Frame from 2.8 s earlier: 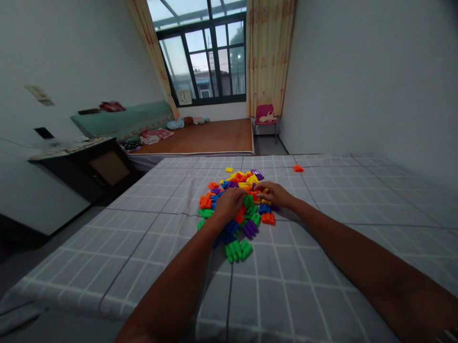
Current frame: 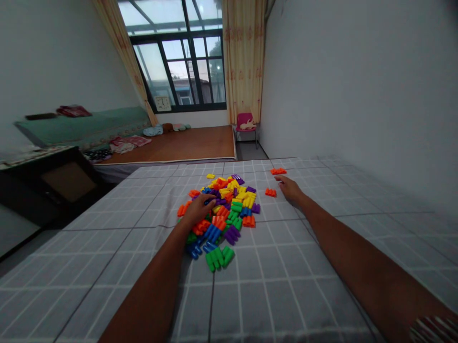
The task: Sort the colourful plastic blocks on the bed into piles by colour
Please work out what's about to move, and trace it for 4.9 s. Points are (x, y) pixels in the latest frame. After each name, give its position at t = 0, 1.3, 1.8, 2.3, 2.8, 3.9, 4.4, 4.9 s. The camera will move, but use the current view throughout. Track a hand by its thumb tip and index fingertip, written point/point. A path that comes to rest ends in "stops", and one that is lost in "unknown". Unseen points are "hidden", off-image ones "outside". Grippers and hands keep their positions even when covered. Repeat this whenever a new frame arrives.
orange plastic block: (270, 192) (278, 179) stops
left hand: (215, 201)/(217, 199) (216, 201)/(217, 199) (208, 198)/(213, 195) (204, 201)/(212, 196) (215, 204)/(221, 203) (215, 203)/(221, 204) (215, 204)/(221, 204) (211, 202)/(217, 201)
right hand: (280, 185)/(273, 179) (279, 182)/(275, 177) (250, 189)/(246, 188) (239, 212)/(231, 204) (282, 182)/(279, 180) (283, 191)/(276, 183) (280, 190)/(275, 183) (280, 181)/(275, 175)

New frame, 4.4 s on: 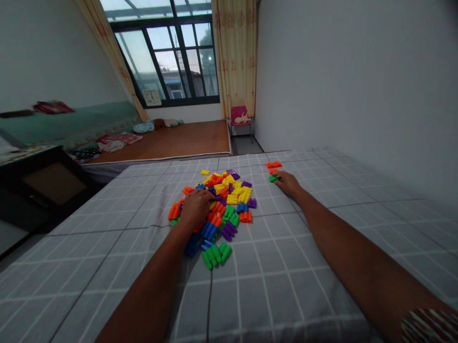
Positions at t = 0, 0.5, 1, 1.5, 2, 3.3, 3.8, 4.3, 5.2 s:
orange plastic block: (245, 217) (245, 217) (245, 217) (243, 210) hidden (257, 214) (257, 214) (259, 217) (242, 201)
left hand: (210, 201)/(216, 200) (205, 198)/(212, 197) (206, 196)/(212, 193) (212, 199)/(219, 199) (215, 199)/(222, 196) (214, 201)/(220, 198) (237, 228)/(242, 225) (232, 206)/(233, 205) (221, 207)/(225, 200)
right hand: (276, 183)/(271, 176) (275, 174)/(271, 168) (249, 216)/(245, 210) (248, 215)/(240, 206) (233, 217)/(225, 213) unknown

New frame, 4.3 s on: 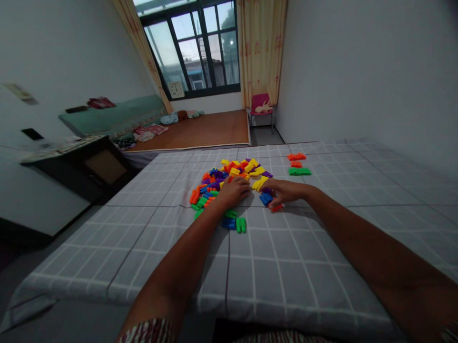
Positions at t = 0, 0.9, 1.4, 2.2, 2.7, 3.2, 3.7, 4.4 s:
green plastic block: hidden hidden hidden hidden hidden (231, 180) (308, 163) (304, 169)
orange plastic block: (276, 207) (259, 191) (258, 190) (261, 190) (265, 190) stops
left hand: (249, 195)/(251, 193) (239, 194)/(243, 188) (256, 198)/(256, 187) (254, 201)/(252, 190) unknown
right hand: (270, 206)/(259, 191) (258, 196)/(252, 187) (260, 193)/(256, 187) (264, 196)/(260, 189) unknown

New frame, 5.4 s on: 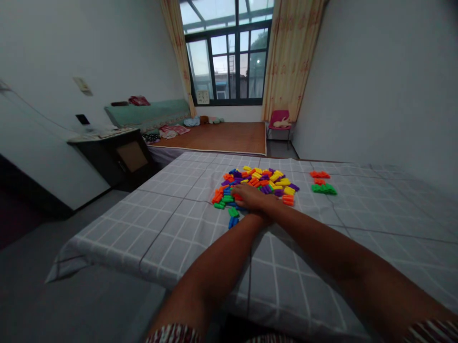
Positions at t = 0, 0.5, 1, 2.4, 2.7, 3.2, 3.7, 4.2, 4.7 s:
green plastic block: hidden (228, 195) (271, 175) hidden hidden hidden hidden hidden hidden

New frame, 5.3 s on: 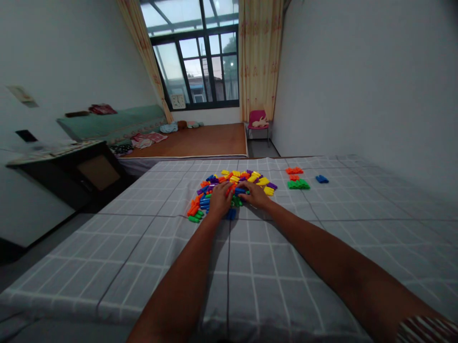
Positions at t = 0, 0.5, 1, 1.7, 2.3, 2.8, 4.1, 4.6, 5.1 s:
yellow plastic block: hidden hidden hidden (244, 189) (248, 198) hidden hidden hidden (296, 198)
left hand: (231, 191)/(233, 184) (229, 193)/(233, 189) (249, 208)/(253, 206) (243, 195)/(243, 184) (243, 197)/(246, 193) (250, 200)/(250, 189) (259, 205)/(262, 203) (244, 208)/(248, 205) (244, 207)/(249, 203)
right hand: (238, 197)/(235, 189) (257, 185)/(252, 184) unknown

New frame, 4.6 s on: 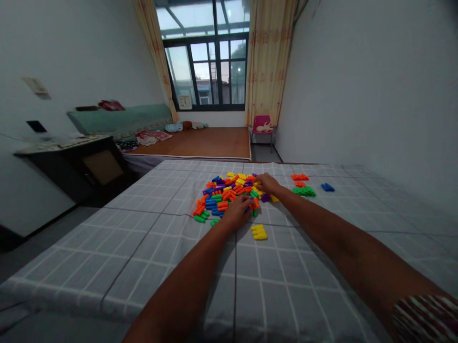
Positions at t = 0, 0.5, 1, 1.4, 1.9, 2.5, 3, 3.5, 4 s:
yellow plastic block: hidden (307, 182) (321, 206) (316, 204) stops
yellow plastic block: hidden hidden hidden hidden hidden (240, 182) (320, 187) (319, 201) (318, 202)
right hand: (258, 185)/(255, 181) (304, 187)/(300, 181) (320, 209)/(317, 204) (319, 210)/(312, 201) (298, 196)/(296, 192) (242, 185)/(238, 178) (314, 189)/(309, 183) (319, 206)/(305, 190) (319, 206)/(310, 192)

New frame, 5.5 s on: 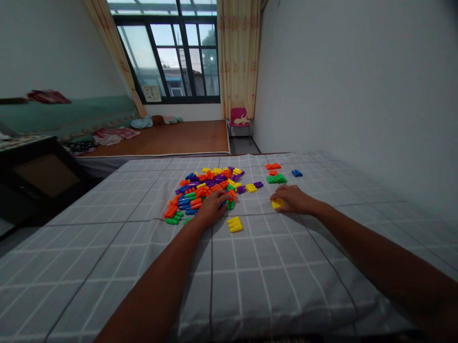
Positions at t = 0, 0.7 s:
right hand: (277, 206)/(271, 197) (296, 195)/(287, 185)

